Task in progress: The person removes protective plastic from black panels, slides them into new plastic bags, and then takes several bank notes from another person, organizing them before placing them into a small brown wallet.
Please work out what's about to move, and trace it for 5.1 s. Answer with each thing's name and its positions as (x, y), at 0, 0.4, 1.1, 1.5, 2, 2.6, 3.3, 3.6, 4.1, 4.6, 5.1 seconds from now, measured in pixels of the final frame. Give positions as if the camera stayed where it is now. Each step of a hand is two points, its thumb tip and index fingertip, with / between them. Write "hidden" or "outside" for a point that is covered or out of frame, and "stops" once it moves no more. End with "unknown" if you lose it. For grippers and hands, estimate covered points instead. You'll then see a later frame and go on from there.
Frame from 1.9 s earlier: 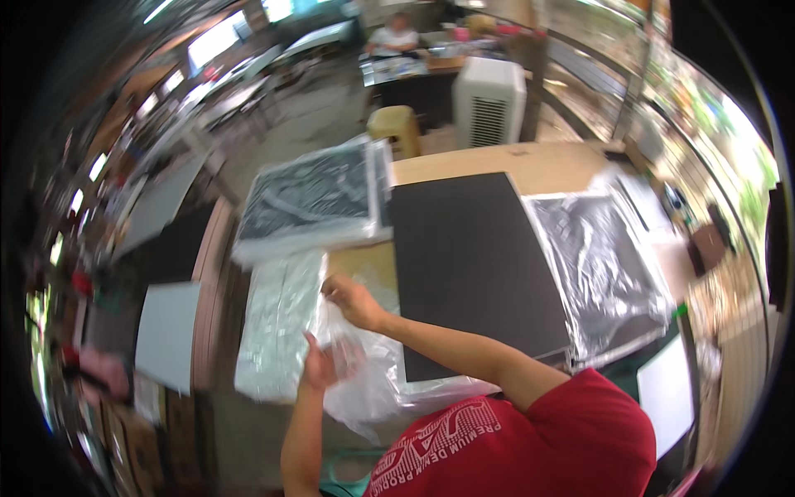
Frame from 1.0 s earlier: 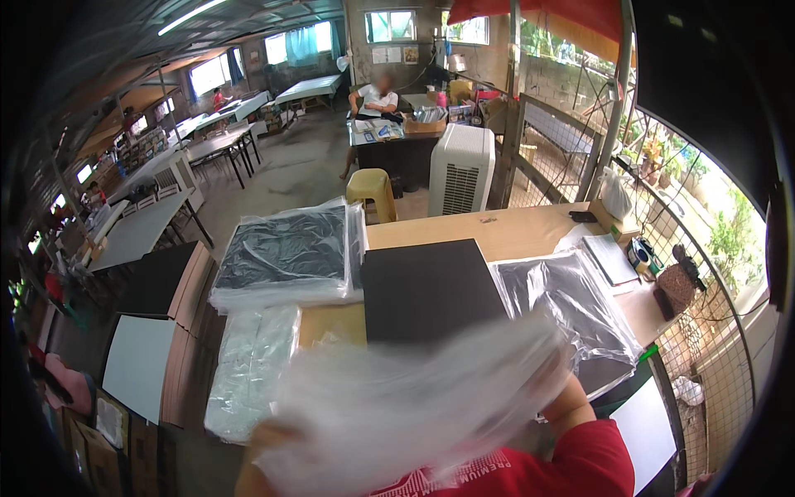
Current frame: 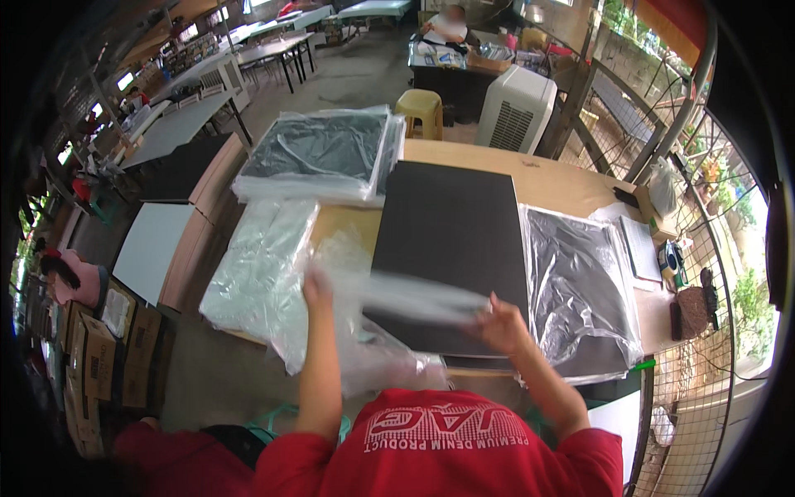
clear plastic bag: (388, 326) (433, 357) (442, 362) (447, 359) (447, 360) (489, 196) (443, 249) (434, 288) (513, 289) (560, 308) (561, 285)
black and white panel: (450, 255) (450, 255) (450, 255) (457, 264) (446, 282) (491, 188) (445, 305) (437, 297) (515, 289) (561, 308) (561, 285)
left hand: (315, 272)/(323, 271) (354, 341)/(350, 329) (370, 335)/(357, 327) (373, 336)/(367, 329) (350, 318)/(361, 264) (364, 179)/(358, 160) (367, 252)/(358, 245) (338, 327)/(337, 297) (446, 377)/(451, 345) (526, 421)/(527, 385) (581, 385)/(596, 346)
right hand: (503, 298)/(491, 305) (529, 342)/(532, 339) (523, 358)/(529, 355) (534, 357)/(540, 352) (565, 360)/(565, 333) (602, 229)/(637, 209) (512, 293)/(519, 244) (534, 336)/(529, 305) (596, 370)/(598, 341) (630, 377)/(630, 362) (640, 419)/(642, 410)

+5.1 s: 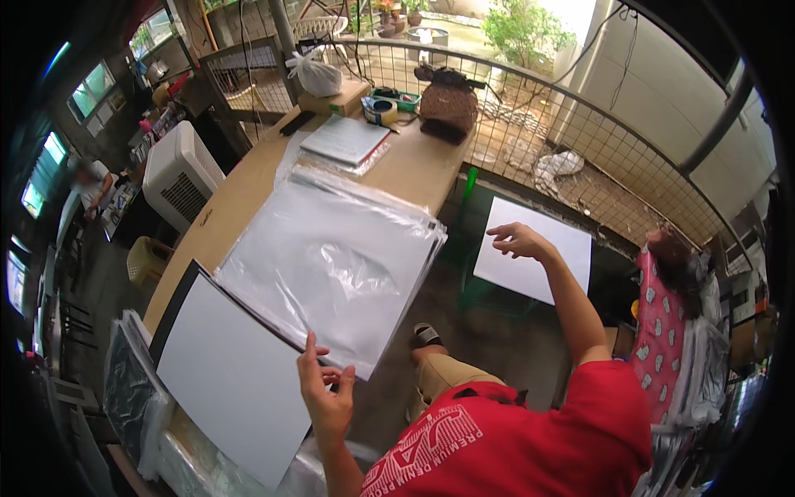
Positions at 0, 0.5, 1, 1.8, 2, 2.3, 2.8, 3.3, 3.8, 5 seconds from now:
folded floral umbrella: (448, 78) (448, 78) (434, 84) (421, 153) stops
left hand: (351, 368)/(313, 334) (390, 181)/(367, 156) (390, 116)/(388, 112) (420, 105)/(421, 112) (426, 113)/(424, 116) (420, 112)/(420, 120) (416, 101)/(414, 105) (423, 108)/(421, 116) (419, 103)/(413, 102) (412, 107)/(407, 108)
right hand: (494, 246)/(488, 234) (460, 113)/(463, 99) (459, 102)/(460, 95) (479, 115)/(482, 108) (458, 108)/(470, 91) (460, 110)/(471, 96) (459, 108)/(467, 94) (461, 110)/(472, 96) (463, 108)/(472, 93) (463, 146)/(467, 143)

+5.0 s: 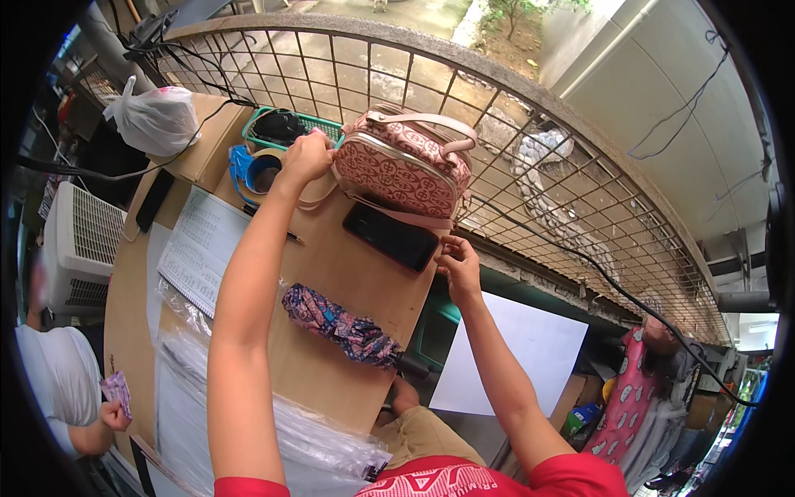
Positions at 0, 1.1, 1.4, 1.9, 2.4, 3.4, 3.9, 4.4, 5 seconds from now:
pink patterned handbag: (402, 168) (401, 166) (375, 171) (399, 173) (402, 173) (414, 174) (424, 170) stops
left hand: (335, 153)/(327, 151) (345, 150)/(337, 153) (331, 153)/(326, 161) (311, 162)/(314, 168) (362, 166)/(345, 166) (367, 158)/(358, 152) (366, 160)/(372, 159) (359, 146)/(364, 150) (366, 155)/(367, 155)
right hand: (435, 256)/(441, 238) (415, 170)/(404, 113) (374, 149)/(349, 113) (335, 170)/(332, 150) (344, 164)/(347, 152) (357, 146)/(360, 134) (356, 154)/(356, 142) (361, 138)/(363, 128) (360, 149)/(356, 141)

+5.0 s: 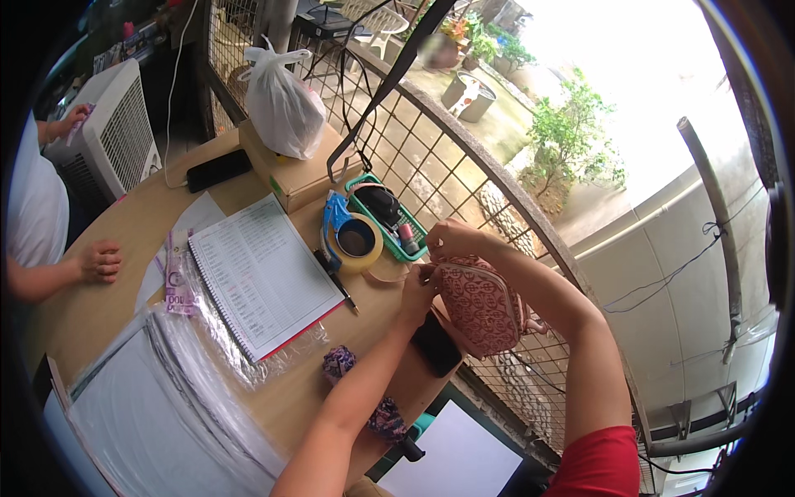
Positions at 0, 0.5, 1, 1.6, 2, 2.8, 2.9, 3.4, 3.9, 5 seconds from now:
pink patterned handbag: (478, 303) (462, 292) (460, 294) (460, 293) (458, 292) (460, 303) (454, 312) stops
small brown and yellow wallet: hidden hidden hidden hidden (459, 291) (481, 247) (455, 251) (186, 463) (131, 475) (134, 473)
left hand: (441, 270)/(438, 269) (413, 263)/(411, 262) (445, 263)/(458, 248) (447, 289)/(457, 287) (436, 295)/(444, 296) (457, 295)/(450, 252) (441, 281)/(407, 239) (164, 438)/(157, 419) (108, 459)/(113, 451) (141, 477)/(115, 452)
right hand: (436, 262)/(434, 253) (476, 258)/(481, 254) (500, 297)/(497, 296) (488, 311)/(486, 303) (476, 299)/(467, 280) (504, 270)/(506, 268) (488, 277)/(490, 275) (172, 428)/(170, 427) (156, 489)/(146, 485) (143, 478)/(131, 470)

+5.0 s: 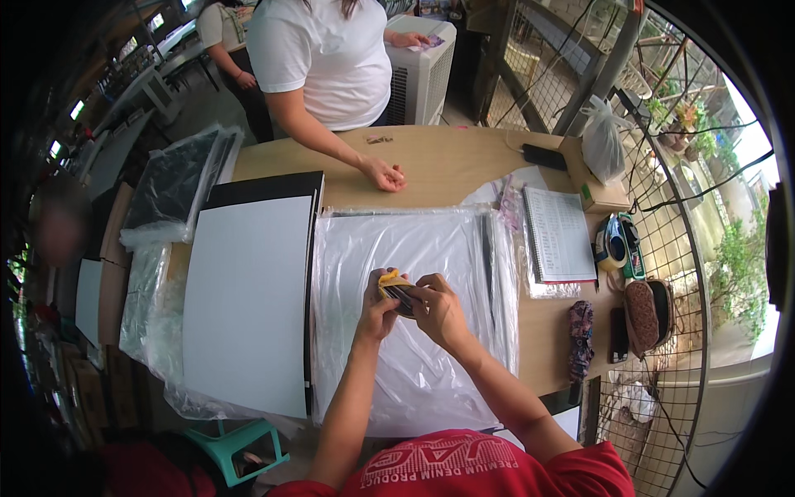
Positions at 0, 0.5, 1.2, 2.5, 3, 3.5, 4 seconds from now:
small brown and yellow wallet: (400, 294) (398, 294) (392, 290) (399, 298) (399, 328) (386, 324) (403, 328)
folded yellow banknote: hidden hidden (395, 282) (427, 217) (404, 166) (386, 175) (434, 143)
left hand: (398, 302)/(387, 271) (397, 302)/(389, 274) (401, 293)/(388, 272) (386, 282)/(382, 274) (387, 311)/(387, 300) (375, 310)/(376, 299) (391, 311)/(392, 300)
right hand: (415, 301)/(409, 289) (406, 303)/(402, 292) (407, 299)/(406, 293) (430, 217)/(436, 215) (410, 158)/(414, 151) (390, 166)/(394, 162) (448, 251)/(447, 252)

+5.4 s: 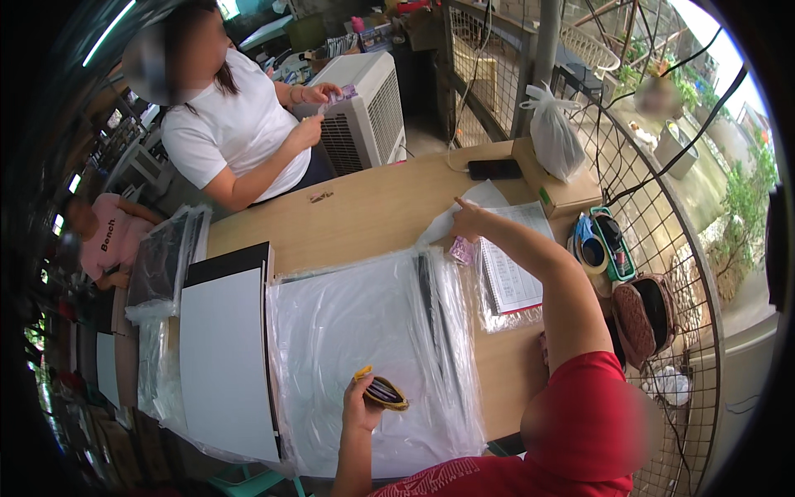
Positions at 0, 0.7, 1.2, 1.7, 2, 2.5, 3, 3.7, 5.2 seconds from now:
small brown and yellow wallet: (384, 393) (362, 406) (356, 418) stops
bunch of purple banknotes: (462, 247) (424, 275) (374, 348) (356, 362) (350, 366) (346, 372) (349, 374) (345, 374) (342, 389)
left hand: (368, 378)/(371, 371) (363, 384)/(352, 381) (351, 354)/(344, 342) (343, 356)/(347, 347) (336, 360)/(336, 349) (340, 364)/(341, 357) (335, 362)/(328, 344) (334, 361)/(329, 356) (340, 389)/(334, 383)
right hand: (475, 238)/(465, 237) (429, 259)/(426, 250) (384, 325)/(381, 323) (374, 335)/(373, 331) (372, 339)/(372, 336) (362, 348)/(364, 340) (360, 350)/(361, 345) (353, 358)/(354, 350) (346, 370)/(341, 366)

